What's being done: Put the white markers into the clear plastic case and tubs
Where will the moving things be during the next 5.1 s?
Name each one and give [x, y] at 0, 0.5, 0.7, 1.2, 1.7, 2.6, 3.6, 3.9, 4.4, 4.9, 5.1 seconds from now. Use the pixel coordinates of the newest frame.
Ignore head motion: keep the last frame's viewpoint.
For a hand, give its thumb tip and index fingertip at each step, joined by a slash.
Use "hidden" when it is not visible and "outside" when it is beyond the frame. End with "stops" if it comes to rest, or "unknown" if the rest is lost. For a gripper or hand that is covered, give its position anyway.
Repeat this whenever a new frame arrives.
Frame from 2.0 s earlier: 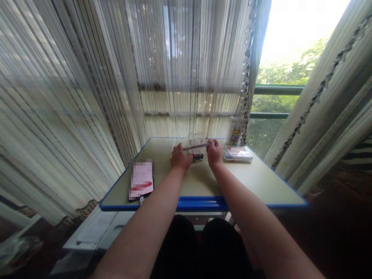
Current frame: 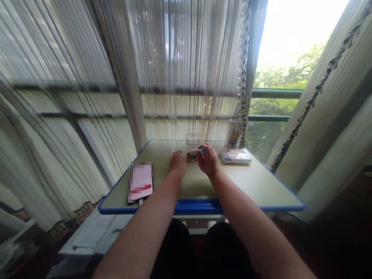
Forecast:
white marker with teal cap: [198, 150] [193, 152] [191, 153] [192, 153] [192, 153] hidden hidden hidden hidden hidden hidden
left hand: [182, 159]/[183, 152] [186, 156]/[186, 156] [185, 157]/[187, 156] [186, 158]/[188, 157] [186, 158]/[188, 158] [191, 156]/[192, 153] [188, 153]/[190, 153] [188, 153]/[190, 153] [183, 153]/[184, 149] [176, 156]/[178, 154] [176, 155]/[177, 155]
right hand: [197, 151]/[196, 149] [191, 155]/[189, 152] [189, 156]/[186, 155] [190, 159]/[189, 153] [192, 157]/[192, 153] [200, 154]/[201, 147] [202, 152]/[200, 151] stops

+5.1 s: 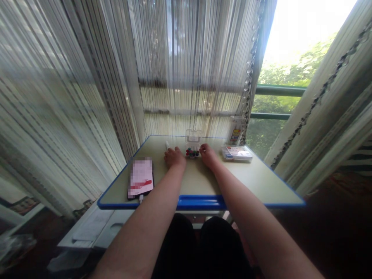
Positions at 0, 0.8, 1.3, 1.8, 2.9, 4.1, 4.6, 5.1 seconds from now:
white marker with yellow cap: [169, 148] [177, 148] [178, 148] [187, 129] [201, 140] [201, 143] [200, 145] [204, 148]
left hand: [176, 151]/[177, 151] [177, 155]/[173, 152] [173, 153]/[175, 153] [176, 141]/[178, 134] [187, 146]/[194, 142] [188, 143]/[186, 146] [184, 140]/[187, 151] [199, 152]/[198, 152]
right hand: [200, 149]/[199, 148] [200, 150]/[199, 148] [200, 150]/[198, 148] [200, 150]/[199, 147] [207, 142]/[211, 134] [214, 139]/[211, 138] [215, 140]/[209, 139] [214, 135]/[214, 144]

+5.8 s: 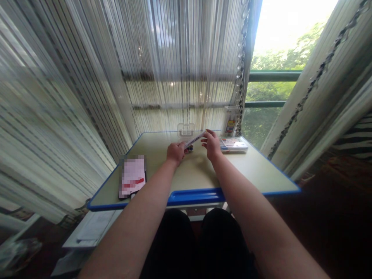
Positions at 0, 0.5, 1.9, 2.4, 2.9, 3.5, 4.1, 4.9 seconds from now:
white marker with yellow cap: [195, 140] [191, 151] [183, 142] [192, 137] [184, 146] [195, 147] [196, 150] [197, 151]
left hand: [184, 141]/[187, 152] [196, 145]/[195, 150] [168, 140]/[169, 141] [177, 140]/[180, 142] [170, 142]/[172, 142] [177, 144]/[178, 141] [181, 146]/[181, 140] [181, 147]/[185, 144]
right hand: [204, 134]/[206, 131] [195, 133]/[194, 132] [195, 140]/[194, 140] [206, 131]/[204, 131] [199, 150]/[192, 146] [212, 158]/[211, 153] stops

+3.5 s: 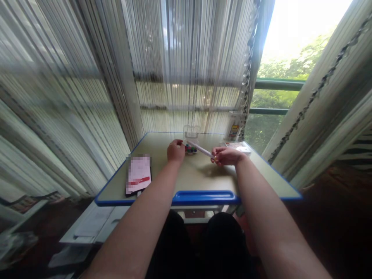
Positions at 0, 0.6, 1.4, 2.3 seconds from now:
left hand: [182, 145]/[183, 142] [185, 147]/[187, 141] [186, 148]/[190, 145] [188, 149]/[191, 147]
right hand: [217, 160]/[216, 155] [217, 161]/[215, 157] [218, 159]/[217, 157] [201, 153]/[198, 149]

